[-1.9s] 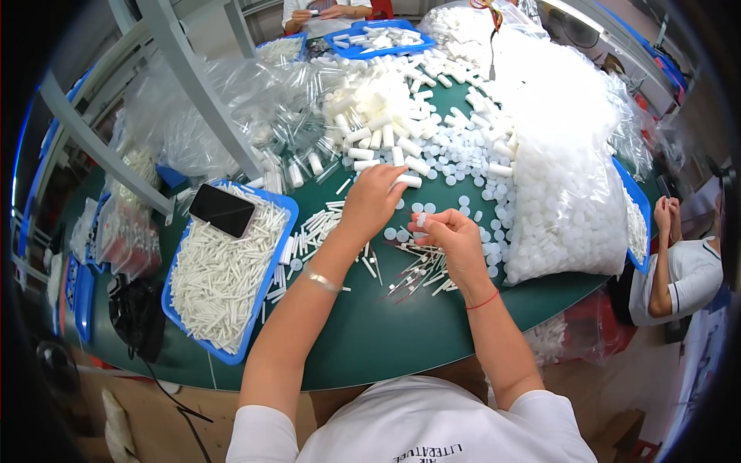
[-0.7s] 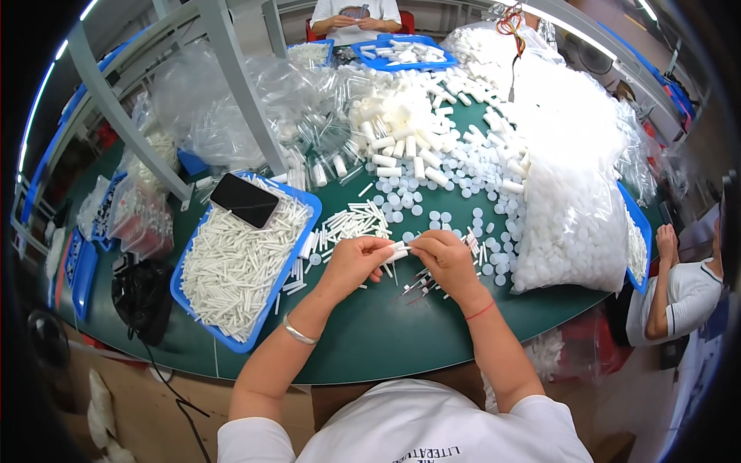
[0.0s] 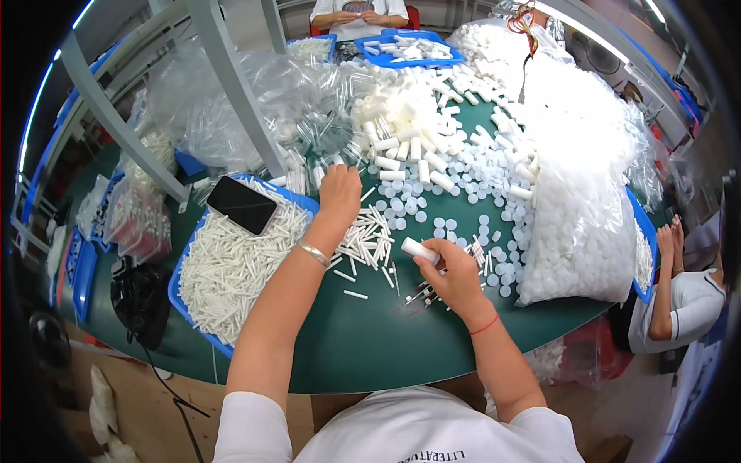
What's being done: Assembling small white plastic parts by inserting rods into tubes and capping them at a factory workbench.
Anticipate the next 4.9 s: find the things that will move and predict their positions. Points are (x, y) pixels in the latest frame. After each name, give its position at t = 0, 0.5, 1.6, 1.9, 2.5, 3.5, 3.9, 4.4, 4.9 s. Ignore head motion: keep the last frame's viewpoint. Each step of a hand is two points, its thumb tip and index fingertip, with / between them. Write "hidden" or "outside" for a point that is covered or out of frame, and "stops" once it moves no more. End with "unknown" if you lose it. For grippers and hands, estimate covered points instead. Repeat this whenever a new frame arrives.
white foam cylinder: (419, 250) (431, 236) (410, 271) (412, 277) (401, 284) hidden hidden hidden hidden
wired core with round cap: (435, 259) (447, 246) (416, 270) hidden hidden hidden hidden hidden hidden
thin white rod: hidden hidden hidden hidden (352, 291) (352, 291) (364, 286) (368, 270) (382, 279)
left hand: (359, 186)/(355, 176) (398, 254)/(408, 228) (407, 259)/(411, 279) (408, 264)/(409, 291) (401, 258)/(409, 282) (345, 293)/(350, 280) (353, 289)/(351, 286) (363, 273)/(364, 266) (380, 285)/(386, 275)
right hand: (419, 260)/(427, 246) (438, 246)/(434, 230) (412, 279)/(405, 257) (409, 284)/(390, 267) (414, 267)/(388, 256) (502, 398)/(511, 384) (504, 390)/(505, 390) (397, 268)/(401, 268) (411, 251)/(411, 251)

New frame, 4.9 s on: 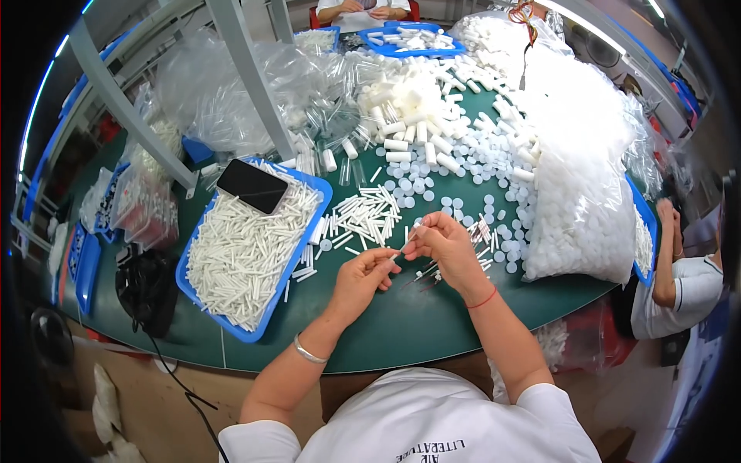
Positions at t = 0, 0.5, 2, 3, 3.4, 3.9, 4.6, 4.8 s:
white foam cylinder: (398, 156) (398, 156) (398, 156) (398, 156) (398, 156) (404, 157) (417, 226) (399, 246)
thin wired core: (410, 241) (403, 246) (442, 224) (439, 221) (460, 205) (444, 212) (429, 219) (412, 235)
translucent round cap: hidden hidden (406, 214) (436, 214) (449, 201) (448, 202) hidden hidden
left hand: (389, 262)/(395, 253) (391, 260)/(394, 256) (404, 220)/(406, 205) (386, 182)/(379, 178) (381, 158)/(378, 154) (396, 161)/(395, 157) (416, 228)/(415, 225) (396, 234)/(403, 239)
right hand: (420, 228)/(420, 228) (408, 246)/(409, 243) (434, 223)/(434, 220) (442, 214)/(439, 219) (451, 205)/(450, 209) (443, 210)/(442, 213) (428, 224)/(429, 216) (418, 238)/(419, 232)

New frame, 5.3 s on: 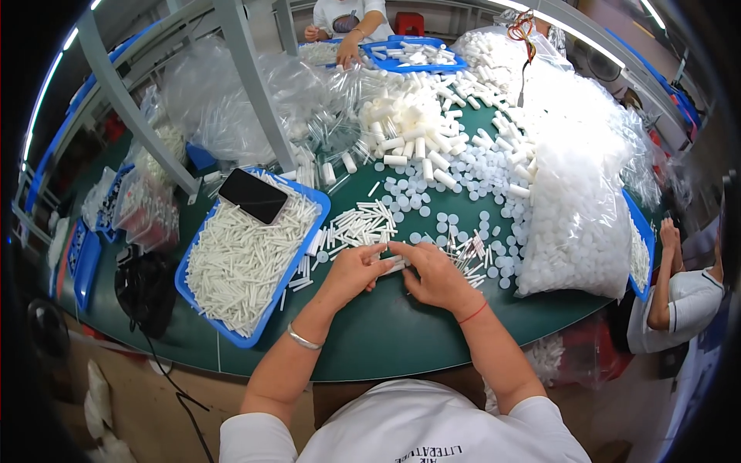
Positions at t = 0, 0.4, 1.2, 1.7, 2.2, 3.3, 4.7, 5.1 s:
white foam cylinder: (393, 265) (415, 243) (389, 268) (403, 273) (396, 277) (507, 367) hidden hidden
thin white rod: hidden hidden hidden hidden hidden (381, 270) (383, 253) (395, 261)
left hand: (391, 262)/(388, 252) (386, 259)/(383, 240) (402, 267)/(396, 274) (401, 256)/(407, 281) (398, 253)/(405, 278) (394, 274)/(387, 269) (382, 261)/(384, 252) (395, 266)/(398, 261)
right hand: (406, 271)/(398, 249) (414, 256)/(416, 239) (399, 280)/(395, 249) (402, 273)/(386, 256) (408, 262)/(381, 253) (491, 382)/(513, 351) (430, 255)/(437, 254) (433, 242)/(429, 232)

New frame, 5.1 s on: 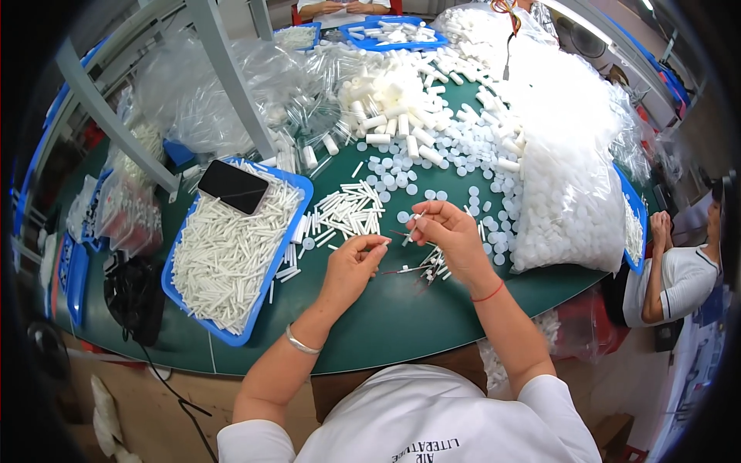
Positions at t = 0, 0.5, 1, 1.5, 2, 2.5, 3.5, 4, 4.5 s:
thin wired core: (413, 225) (405, 230) (401, 236) (405, 231) (423, 211) (430, 221) (413, 233) (416, 230) (447, 214)
translucent round cap: (403, 216) (403, 216) (403, 216) (403, 216) (401, 210) (395, 216) (394, 226) (410, 228) (432, 208)
thin white rod: (382, 243) (390, 243) (391, 242) (402, 233) hidden hidden hidden hidden hidden
left hand: (383, 248)/(386, 243) (388, 252)/(391, 245) (387, 251)/(390, 247) (398, 239)/(397, 232) (401, 219)/(401, 203) (390, 219)/(394, 207) (385, 220)/(393, 226) (407, 235)/(405, 224) (341, 165)/(336, 158)
right hand: (421, 221)/(416, 211) (416, 225)/(411, 218) (408, 235)/(404, 227) (414, 231)/(412, 228) (432, 213)/(428, 214) (425, 222)/(423, 218) (419, 231)/(418, 224) (416, 228)/(416, 230) (442, 207)/(439, 211)

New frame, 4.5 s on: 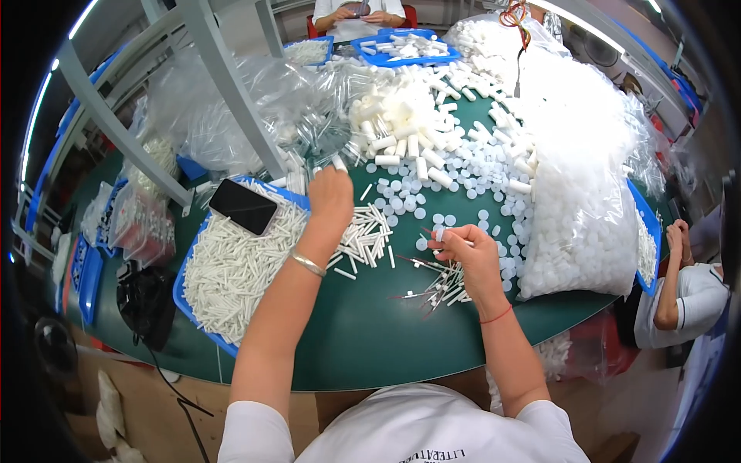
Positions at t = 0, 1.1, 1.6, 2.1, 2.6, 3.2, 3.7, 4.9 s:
white foam cylinder: (387, 160) (409, 252) (398, 267) (393, 272) (392, 281) (413, 261) (393, 288) (398, 298)
thin wired core: (454, 240) (426, 254) (414, 256) (410, 258) hidden hidden hidden hidden
left hand: (351, 186)/(346, 180) (407, 260)/(405, 250) (401, 269)/(397, 260) (398, 270)/(397, 262) (391, 278)/(389, 266) (387, 275)/(391, 264) (403, 287)/(393, 280) (397, 274)/(402, 304)
right hand: (449, 233)/(446, 237) (431, 249)/(428, 235) (411, 264)/(412, 255) (409, 265)/(413, 261) (420, 274)/(409, 265) (414, 271)/(414, 254) (405, 292)/(397, 274) (406, 286)/(380, 279)

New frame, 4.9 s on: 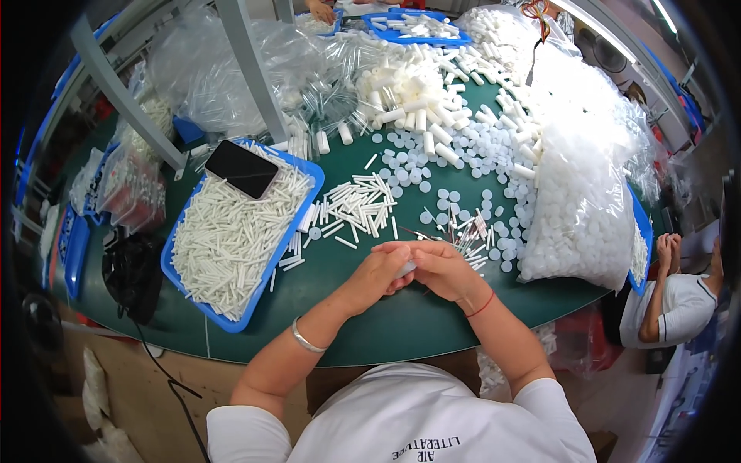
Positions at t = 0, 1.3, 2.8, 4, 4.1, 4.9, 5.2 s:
thin wired core: hidden hidden (436, 213) (419, 234) (419, 234) (460, 219) (448, 212)
left hand: (403, 245)/(405, 277) (447, 283)/(459, 266) (383, 216)/(381, 212) (411, 241)/(414, 239) (411, 241)/(415, 239) (423, 220)/(420, 206) (418, 214)/(413, 200)
right hand: (413, 257)/(384, 249) (493, 379)/(511, 364) (445, 220)/(442, 212) (427, 228)/(428, 228) (426, 229)/(427, 229) (464, 198)/(459, 198) (446, 212)/(441, 211)

